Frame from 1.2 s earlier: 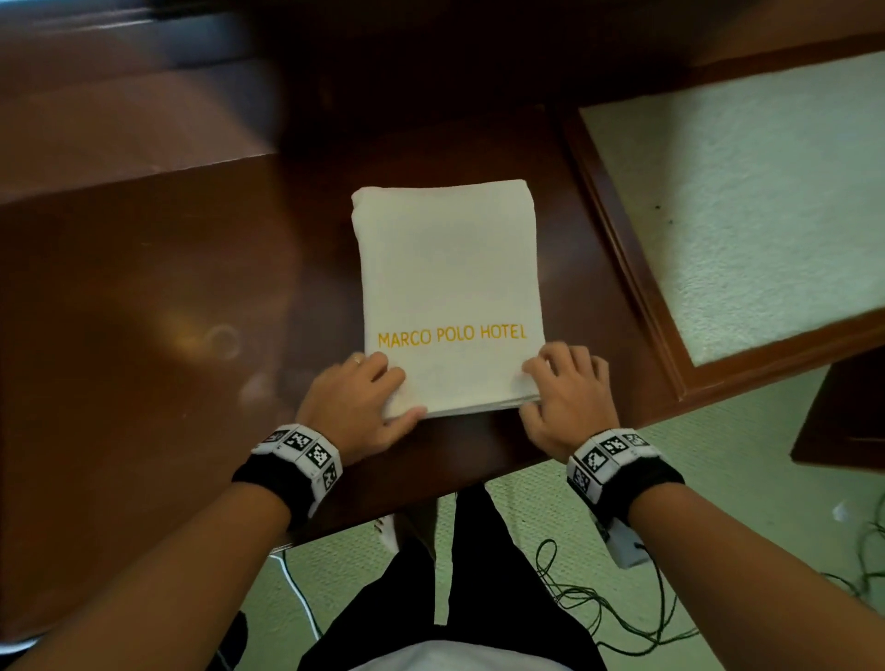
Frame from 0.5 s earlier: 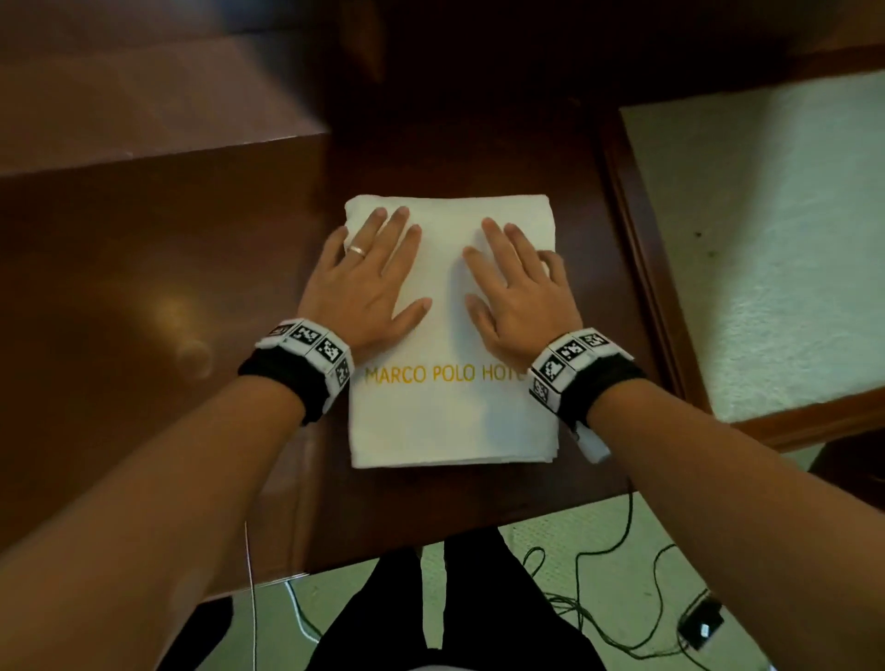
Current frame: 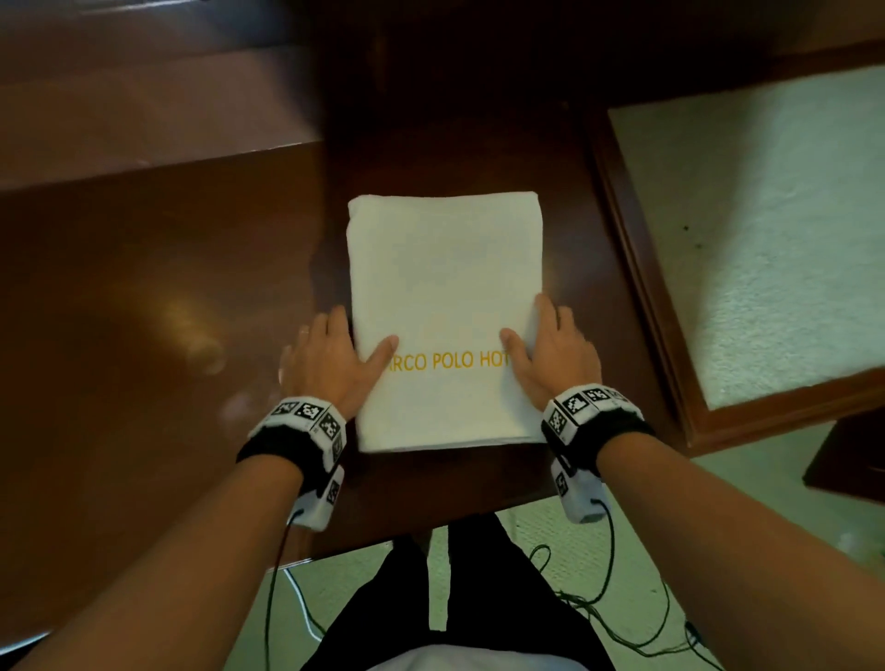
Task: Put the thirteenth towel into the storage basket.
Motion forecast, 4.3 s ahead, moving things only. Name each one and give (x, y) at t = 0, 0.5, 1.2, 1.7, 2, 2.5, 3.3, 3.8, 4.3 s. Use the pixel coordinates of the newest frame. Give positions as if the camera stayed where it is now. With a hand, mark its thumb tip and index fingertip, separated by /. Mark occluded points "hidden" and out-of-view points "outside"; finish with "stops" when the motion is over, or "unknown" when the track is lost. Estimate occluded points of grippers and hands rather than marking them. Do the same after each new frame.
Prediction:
white towel with gold hotel lettering: (447, 321) (453, 350) (883, 368) outside outside hidden hidden outside outside
left hand: (392, 337)/(343, 322) (418, 399)/(400, 388) (834, 376)/(814, 342) outside unknown
right hand: (508, 332)/(539, 302) (501, 400)/(522, 397) outside outside outside unknown

